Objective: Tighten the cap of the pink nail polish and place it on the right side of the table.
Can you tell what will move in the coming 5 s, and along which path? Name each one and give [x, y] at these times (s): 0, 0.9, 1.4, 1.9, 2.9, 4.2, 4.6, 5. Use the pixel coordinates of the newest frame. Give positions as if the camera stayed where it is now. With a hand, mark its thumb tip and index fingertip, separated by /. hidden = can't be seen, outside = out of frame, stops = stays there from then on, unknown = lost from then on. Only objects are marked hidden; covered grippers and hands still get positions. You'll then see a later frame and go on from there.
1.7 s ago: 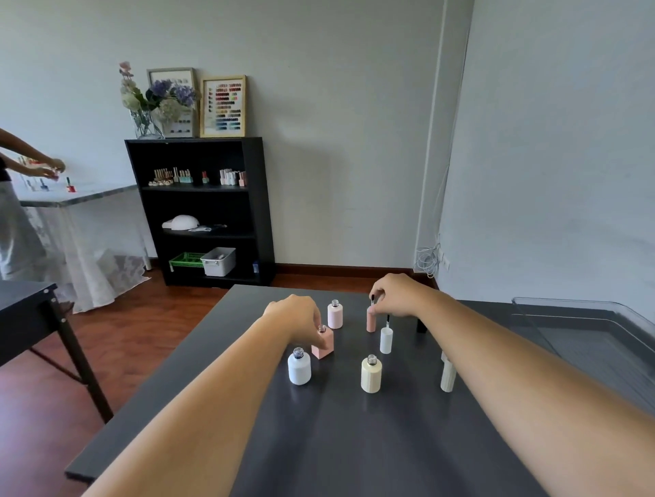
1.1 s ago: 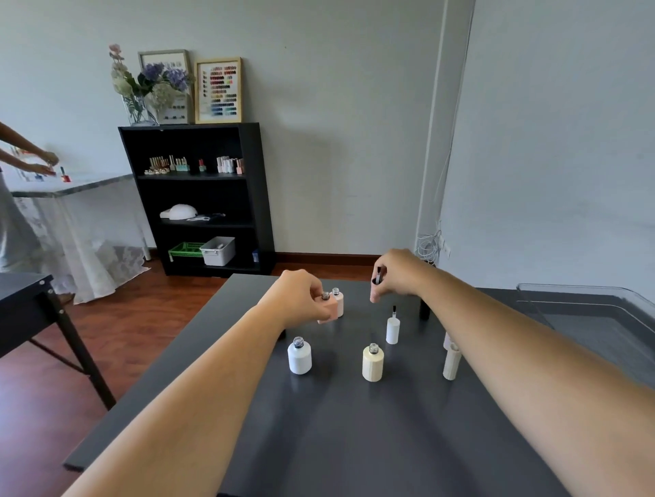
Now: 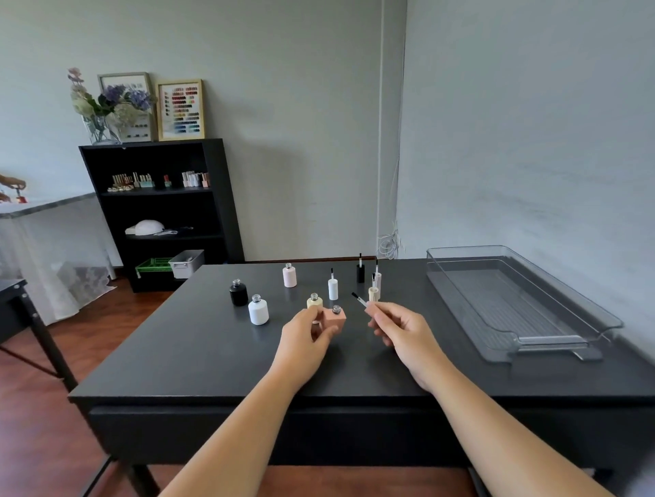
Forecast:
square pink nail polish bottle: [334, 319] [333, 325] [333, 328] [333, 326] [332, 327] [333, 330] [339, 331] [355, 311]
pink brush cap: [372, 309] [378, 312] [362, 321] [359, 321] [358, 322] [360, 324] [363, 322] [372, 296]
left hand: [332, 327]/[332, 318] [333, 331]/[337, 319] [336, 336]/[344, 322] [337, 335]/[343, 321] [337, 336]/[344, 322] [338, 336]/[342, 319] [340, 335]/[344, 320] [351, 320]/[341, 295]
right hand: [372, 310]/[363, 305] [382, 312]/[373, 309] [366, 314]/[360, 324] [364, 312]/[360, 325] [366, 309]/[364, 325] [364, 318]/[359, 321] [365, 317]/[360, 318] [373, 283]/[375, 294]

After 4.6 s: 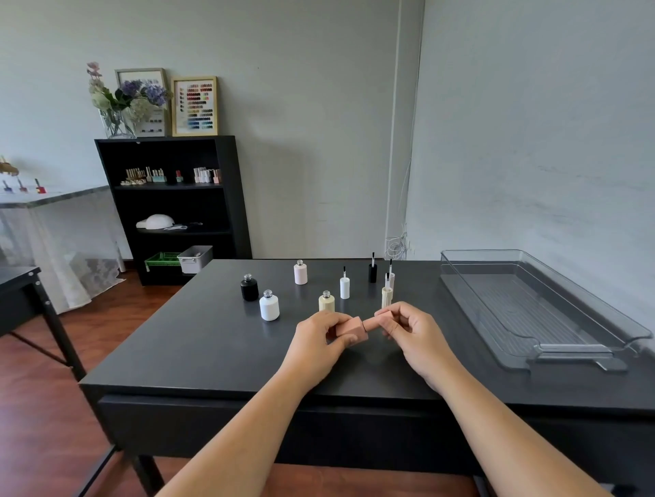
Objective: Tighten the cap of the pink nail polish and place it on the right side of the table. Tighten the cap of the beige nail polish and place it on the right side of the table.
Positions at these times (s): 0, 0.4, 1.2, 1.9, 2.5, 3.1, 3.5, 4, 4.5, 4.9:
square pink nail polish bottle: [351, 330] [369, 311] [419, 283] stops
pink brush cap: [377, 322] [388, 295] [421, 264] stops
beige nail polish bottle: [326, 302] [327, 304] [329, 306] [331, 305] [331, 302] [332, 311] stops
beige brush cap: [387, 297] [387, 297] [387, 297] [387, 297] [377, 299] [380, 300] [380, 303] [375, 305] [364, 310] [364, 312]
left hand: [352, 335]/[356, 320] [365, 320]/[355, 293] [337, 319]/[332, 305] [339, 319]/[336, 301] [339, 316]/[333, 298] [339, 323]/[337, 305] [338, 324]/[339, 307] stops
right hand: [379, 317]/[374, 318] [389, 282]/[390, 294] [416, 256]/[421, 263] [397, 274]/[402, 283] [374, 297]/[376, 304] [381, 300]/[375, 297] [378, 298]/[373, 302] [375, 307]/[370, 301] [361, 303]/[357, 307] [366, 299]/[361, 301]

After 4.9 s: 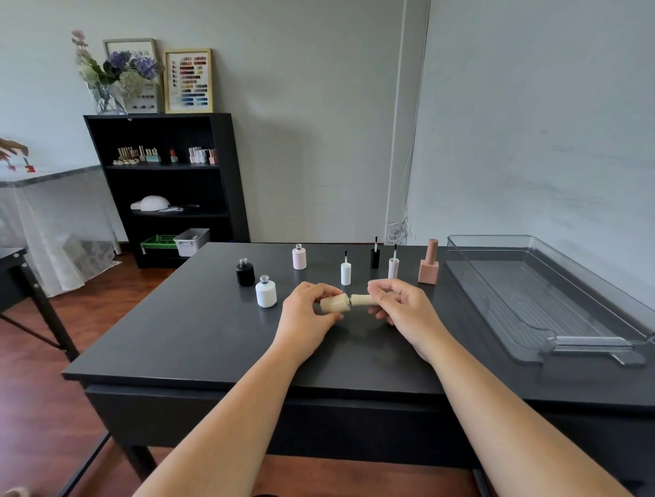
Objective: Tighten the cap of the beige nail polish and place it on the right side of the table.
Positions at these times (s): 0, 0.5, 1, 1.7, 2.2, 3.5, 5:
beige nail polish bottle: [335, 303] [335, 304] [336, 305] [335, 304] [335, 304] [334, 303] [424, 282]
beige brush cap: [368, 300] [368, 296] [365, 297] [363, 299] [362, 298] [364, 291] [430, 255]
white nail polish bottle: [266, 293] [266, 293] [266, 293] [266, 293] [266, 293] [266, 293] [308, 278]
left hand: [341, 316]/[345, 293] [340, 316]/[343, 294] [340, 317]/[344, 294] [340, 317]/[343, 294] [341, 317]/[344, 294] [343, 316]/[345, 296] [318, 287]/[307, 272]
right hand: [370, 287]/[365, 288] [377, 294]/[370, 291] [374, 285]/[371, 297] [367, 285]/[367, 296] [370, 292]/[372, 303] [367, 292]/[359, 288] [423, 249]/[432, 257]

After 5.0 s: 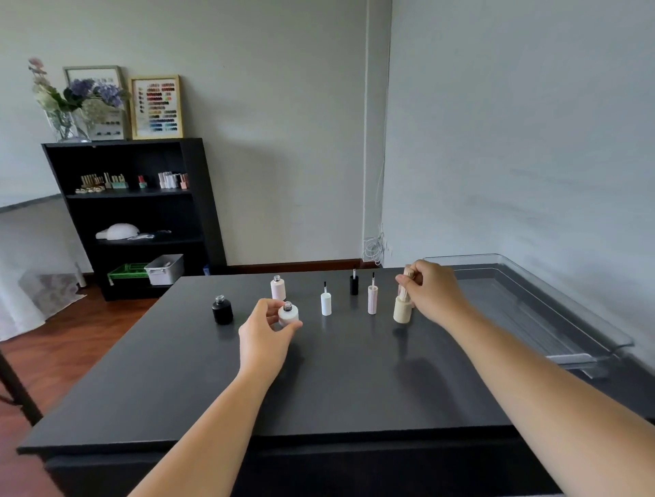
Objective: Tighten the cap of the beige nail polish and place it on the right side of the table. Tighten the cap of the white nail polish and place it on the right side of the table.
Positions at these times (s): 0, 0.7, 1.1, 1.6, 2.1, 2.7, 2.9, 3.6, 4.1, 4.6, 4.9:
white nail polish bottle: [288, 315] [286, 316] [286, 316] [289, 317] [290, 320] [296, 322] [297, 323] [307, 328] stops
white brush cap: [325, 303] [325, 303] [324, 303] [332, 307] [344, 307] [341, 312] [338, 314] [333, 322] stops
left hand: [299, 322]/[287, 308] [298, 322]/[284, 308] [299, 323]/[284, 310] [302, 323]/[286, 311] [302, 324]/[293, 308] [305, 333]/[303, 311] [307, 335]/[308, 312] [317, 342]/[317, 320] stops
right hand: [399, 276]/[408, 285] [356, 285]/[362, 283] [322, 297]/[333, 290] [329, 311]/[337, 312] [346, 312]/[336, 299] [343, 314]/[342, 309] [340, 315]/[338, 310] [336, 321]/[336, 319] [340, 311]/[342, 331] [336, 322]/[333, 319] [335, 321]/[332, 316]

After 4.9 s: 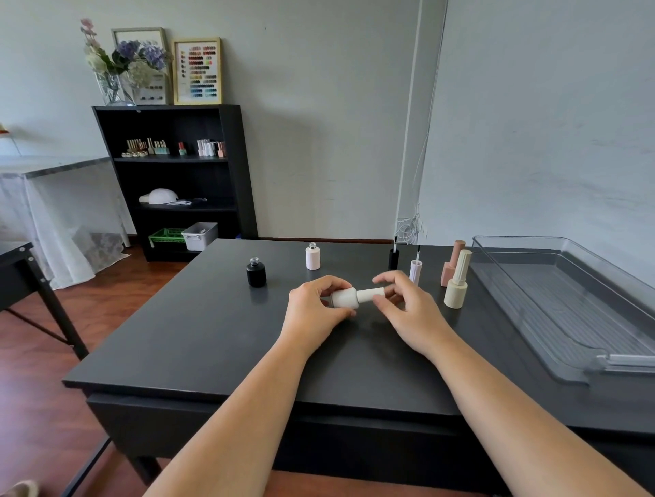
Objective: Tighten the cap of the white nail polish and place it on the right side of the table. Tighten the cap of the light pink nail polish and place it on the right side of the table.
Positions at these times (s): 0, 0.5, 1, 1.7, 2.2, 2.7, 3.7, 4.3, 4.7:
white nail polish bottle: [344, 298] [345, 299] [347, 300] [370, 286] [365, 277] [421, 279] hidden [463, 306] [463, 306]
white brush cap: [370, 294] [371, 296] [373, 296] [389, 270] [382, 261] [427, 256] hidden [467, 282] [467, 282]
light pink nail polish bottle: [312, 257] [312, 257] [312, 257] [312, 257] [313, 255] [337, 266] [350, 274] stops
left hand: [354, 314]/[354, 291] [356, 316]/[356, 293] [357, 316]/[357, 291] [333, 262]/[314, 246] [318, 256]/[310, 249] [343, 261]/[336, 257] [358, 273]/[352, 268] stops
right hand: [374, 293]/[372, 288] [373, 296]/[371, 296] [374, 295]/[371, 296] [390, 265]/[388, 271] [380, 258]/[380, 264] [419, 250]/[427, 258] [418, 262]/[421, 256] [405, 272]/[411, 272] [406, 268]/[404, 273]

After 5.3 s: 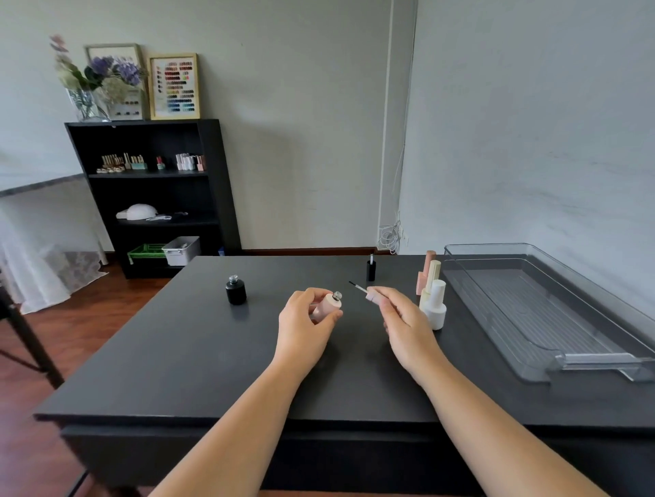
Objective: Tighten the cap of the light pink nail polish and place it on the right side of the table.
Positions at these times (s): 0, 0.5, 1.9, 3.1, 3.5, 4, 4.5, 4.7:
light pink nail polish bottle: [326, 306] [326, 312] [334, 318] [332, 317] [332, 318] [332, 317] [333, 313] [345, 299]
light pink brush cap: [378, 297] [391, 296] [364, 311] [360, 311] [362, 310] [363, 311] [362, 301] [366, 277]
left hand: [339, 309]/[335, 294] [338, 317]/[333, 305] [345, 326]/[346, 310] [346, 327]/[345, 309] [345, 327]/[345, 309] [346, 328]/[346, 310] [347, 323]/[340, 301] [306, 298]/[291, 274]
right hand: [380, 294]/[364, 289] [390, 296]/[387, 296] [373, 303]/[370, 313] [368, 299]/[370, 312] [364, 303]/[365, 310] [367, 307]/[361, 308] [364, 291]/[363, 299] [364, 267]/[365, 276]

